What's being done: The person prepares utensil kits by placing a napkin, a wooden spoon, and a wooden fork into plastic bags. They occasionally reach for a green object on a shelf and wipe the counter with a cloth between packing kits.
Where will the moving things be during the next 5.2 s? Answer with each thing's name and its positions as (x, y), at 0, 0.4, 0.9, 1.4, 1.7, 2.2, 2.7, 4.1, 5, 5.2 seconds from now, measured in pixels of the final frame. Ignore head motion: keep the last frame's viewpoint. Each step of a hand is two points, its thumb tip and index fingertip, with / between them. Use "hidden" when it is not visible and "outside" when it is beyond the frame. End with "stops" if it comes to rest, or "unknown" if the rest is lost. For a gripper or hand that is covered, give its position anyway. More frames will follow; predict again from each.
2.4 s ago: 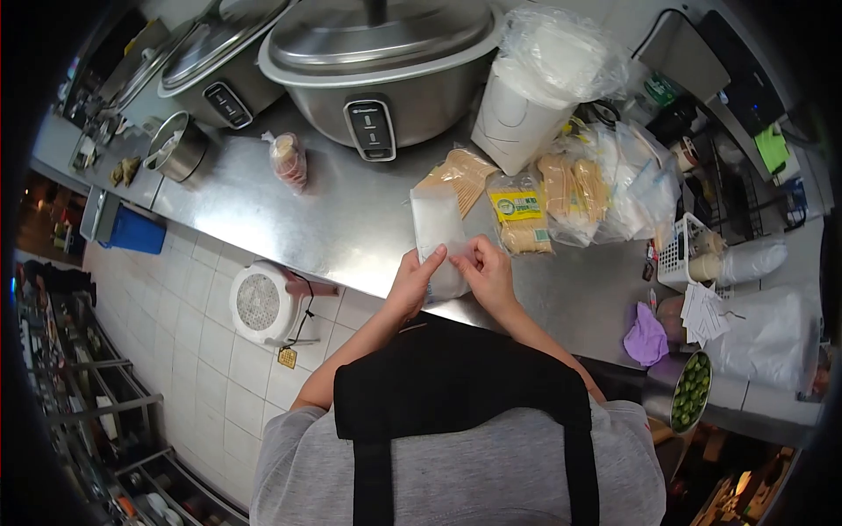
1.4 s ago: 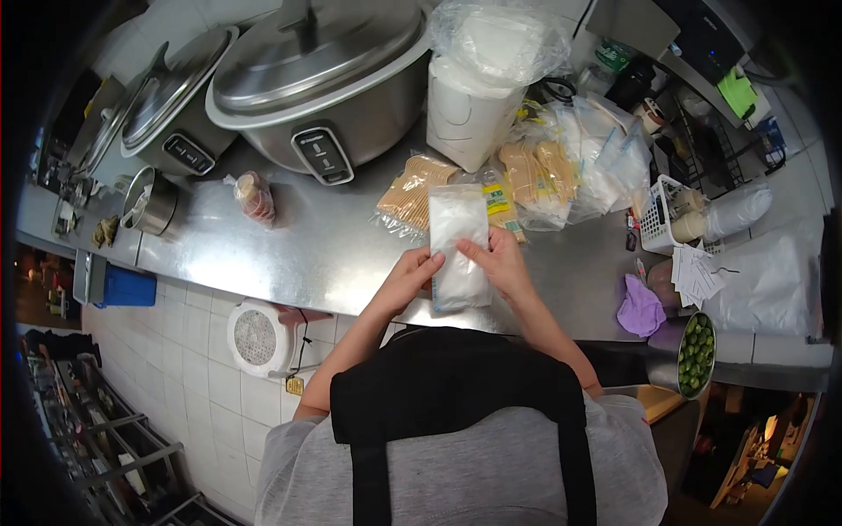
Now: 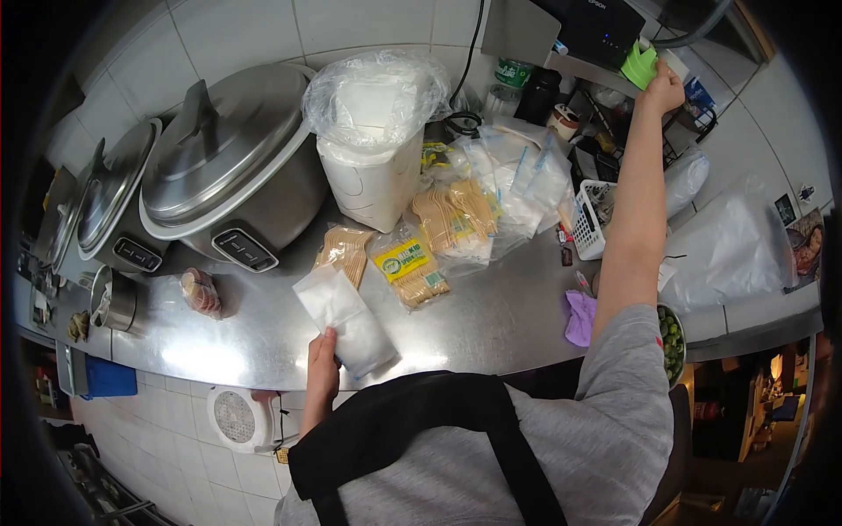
folded plastic utensil packet with white napkin: (345, 322) (336, 335) (316, 346) (319, 331) (397, 279) (526, 211) (515, 268) stops
clear plastic bag with blue print: hidden hidden hidden hidden hidden hidden hidden (500, 271) (365, 333) (374, 301)
left hand: (326, 326)/(344, 333) (329, 328)/(347, 345) (323, 337)/(342, 346) (311, 331)/(329, 325) (328, 332)/(329, 313) (335, 341)/(335, 321) (376, 342)/(384, 324) (380, 348)/(388, 333) (341, 352)/(344, 345) (339, 339)/(340, 340)
right hand: (661, 60)/(658, 64) (647, 90)/(644, 86) (341, 326)/(333, 281) (340, 328)/(339, 307) (433, 282)/(429, 281) (523, 229)/(529, 220) (575, 318)/(582, 308) (530, 263)/(534, 260) (390, 292)/(385, 288) (432, 243)/(429, 247)

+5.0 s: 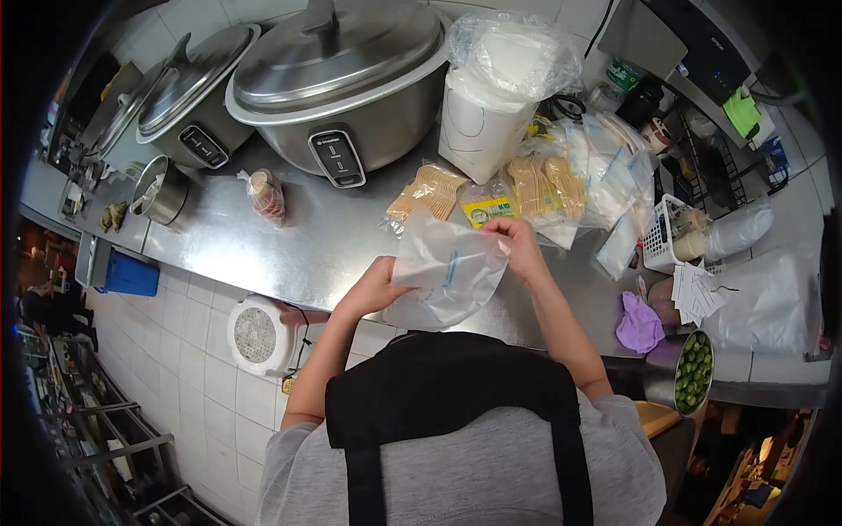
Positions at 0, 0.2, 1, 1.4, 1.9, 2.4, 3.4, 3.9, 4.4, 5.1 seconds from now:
clear plastic bag with blue print: (447, 271) (465, 241) (599, 254) (522, 231) (434, 256) (376, 248) (383, 245) stops
left hand: (419, 283)/(422, 277) (418, 270)/(417, 273) (579, 213)/(577, 165) (497, 227)/(491, 175) (406, 239)/(418, 231) (376, 309)/(393, 275) (390, 293)/(402, 289) (359, 297)/(375, 289) (378, 290)/(392, 282) (385, 290)/(395, 280)
right hand: (484, 237)/(480, 232) (536, 202)/(532, 205) (618, 268)/(632, 283) (558, 218)/(563, 236) (469, 249)/(471, 234) (441, 272)/(440, 260) (554, 76)/(555, 65) (521, 54)/(518, 45) (523, 58)/(519, 42) (529, 48)/(529, 44)

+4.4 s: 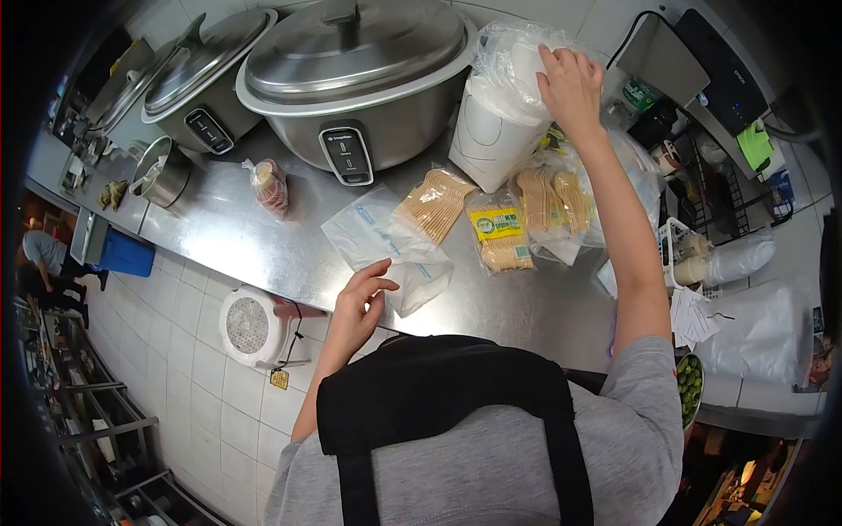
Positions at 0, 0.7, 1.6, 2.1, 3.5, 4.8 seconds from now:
clear plastic bag with blue print: (388, 249) (388, 249) (379, 242) (385, 260) (392, 269) (387, 258)
white paper napkin: hidden (537, 80) (447, 301) (390, 272) (360, 267) (351, 262)
left hand: (380, 295)/(395, 288) (388, 296)/(399, 286) (413, 279)/(426, 258) (434, 315)/(456, 285) (359, 287)/(363, 272) (479, 274)/(493, 266)
right hand: (547, 72)/(544, 55) (553, 62)/(555, 58) (469, 311)/(460, 289) (412, 267)/(401, 261) (425, 293)/(431, 269) (503, 308)/(499, 314)

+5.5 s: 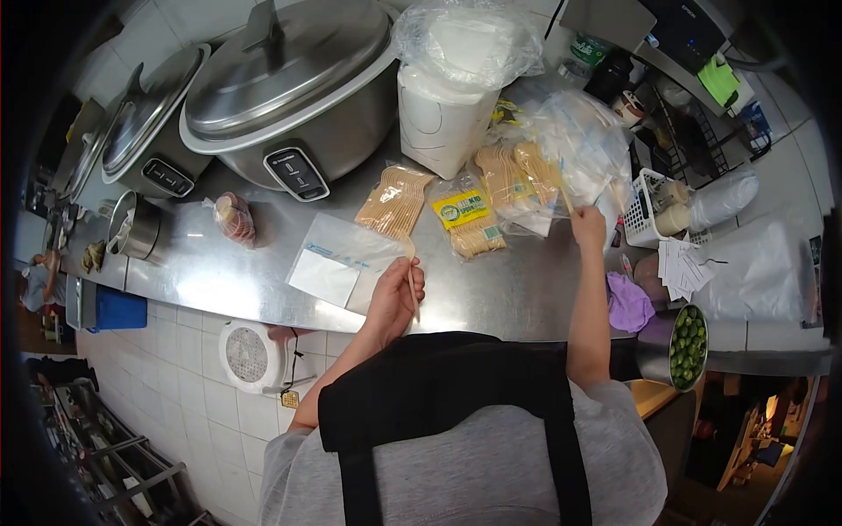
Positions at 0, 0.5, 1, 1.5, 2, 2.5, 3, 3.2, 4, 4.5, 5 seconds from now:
clear plastic bag with blue print: (350, 264) (350, 264) (350, 264) (350, 264) (354, 268) (354, 275) (370, 263) (359, 253) (369, 243) (343, 251) (361, 279)
wooden spoon: (412, 276) (448, 268) (413, 260) (386, 296) (455, 306) (396, 269) (372, 267) (361, 266) (354, 271) (348, 275) hidden
wooden fork: (567, 195) (454, 282) (415, 265) (389, 297) (458, 307) (399, 270) (375, 268) (364, 267) (356, 271) (350, 274) hidden
left hand: (404, 258)/(418, 264) (435, 248)/(448, 249) (400, 247)/(405, 236) (342, 245)/(349, 250) (398, 297)/(394, 288) (399, 303)/(400, 289) (376, 234)/(373, 228) (357, 220)/(355, 213) (327, 238)/(323, 236) (311, 261)/(309, 252) (308, 316)/(310, 319)
right hand: (576, 211)/(576, 214) (460, 298)/(456, 306) (427, 289)/(413, 291) (412, 309)/(401, 302) (489, 319)/(478, 323) (422, 278)/(423, 289) (408, 268)/(411, 278) (396, 263)/(398, 261) (394, 199)/(393, 186) (357, 197)/(361, 199) (417, 241)/(417, 245)

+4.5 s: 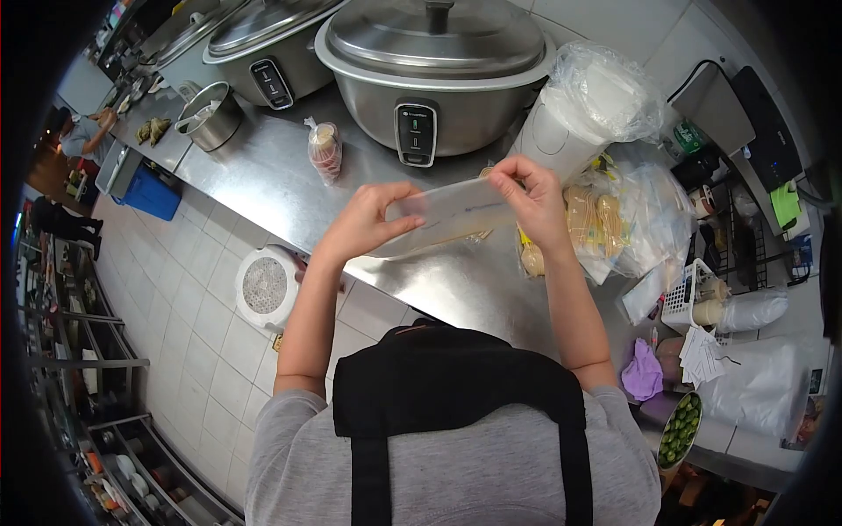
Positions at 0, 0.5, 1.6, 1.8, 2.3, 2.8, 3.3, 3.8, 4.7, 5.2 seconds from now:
clear plastic bag with blue print: (445, 218) (432, 254) (429, 266) (428, 268) (430, 261) (435, 272) (428, 278) (442, 240) (440, 254) (433, 237)
white paper napkin: hidden (399, 238) (405, 267) (402, 268) (392, 257) (393, 283) (394, 308) (428, 286) (436, 299) (433, 278)
wooden spoon: (451, 239) hidden hidden hidden hidden hidden (429, 292) (451, 266) (450, 292) (444, 271)
wooden fork: (454, 239) hidden hidden hidden hidden hidden (432, 291) (452, 265) (451, 291) (445, 270)
left hand: (421, 212)/(420, 204) (373, 266)/(371, 271) (370, 266)/(365, 272) (367, 264)/(361, 260) (410, 278)/(426, 251) (411, 269)/(429, 255) (402, 284)/(406, 282) (426, 272)/(439, 262) (432, 271)/(445, 267) (425, 250)/(438, 244)
right hand: (493, 175)/(493, 178) (502, 240)/(500, 244) (491, 258)/(494, 265) (491, 258)/(496, 262) (487, 259)/(492, 257) (523, 248)/(533, 218) (526, 222)/(527, 222) (455, 215)/(455, 208) (464, 200)/(466, 203) (444, 225)/(440, 220)

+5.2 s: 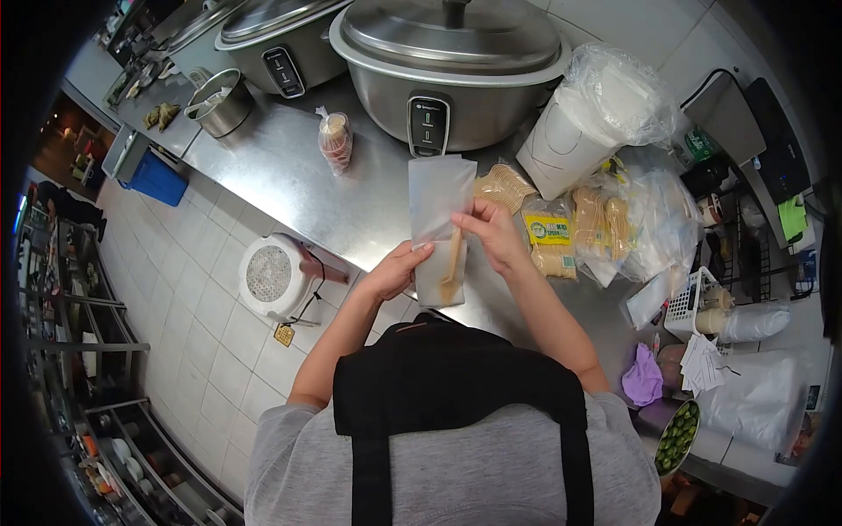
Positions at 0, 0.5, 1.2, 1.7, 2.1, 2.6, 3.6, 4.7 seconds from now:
clear plastic bag with blue print: (441, 231) (439, 247) (443, 260) (485, 265) (540, 245) (550, 245) (563, 242) (486, 241)
white paper napkin: (439, 272) (443, 274) (447, 277) (484, 284) (530, 263) (538, 263) (548, 259) (485, 263)
left hand: (433, 244)/(446, 238) (431, 281)/(434, 276) (422, 245)/(449, 252) (476, 250)/(486, 256) (504, 275)/(510, 280) (505, 290)/(509, 266) (510, 274)/(506, 262) (473, 230)/(484, 237)
right hand: (453, 220)/(449, 214) (458, 281)/(455, 274) (467, 267)/(466, 275) (496, 255)/(505, 250) (546, 242)/(541, 245) (555, 242)/(550, 240) (565, 245)/(563, 240) (713, 204)/(712, 201)

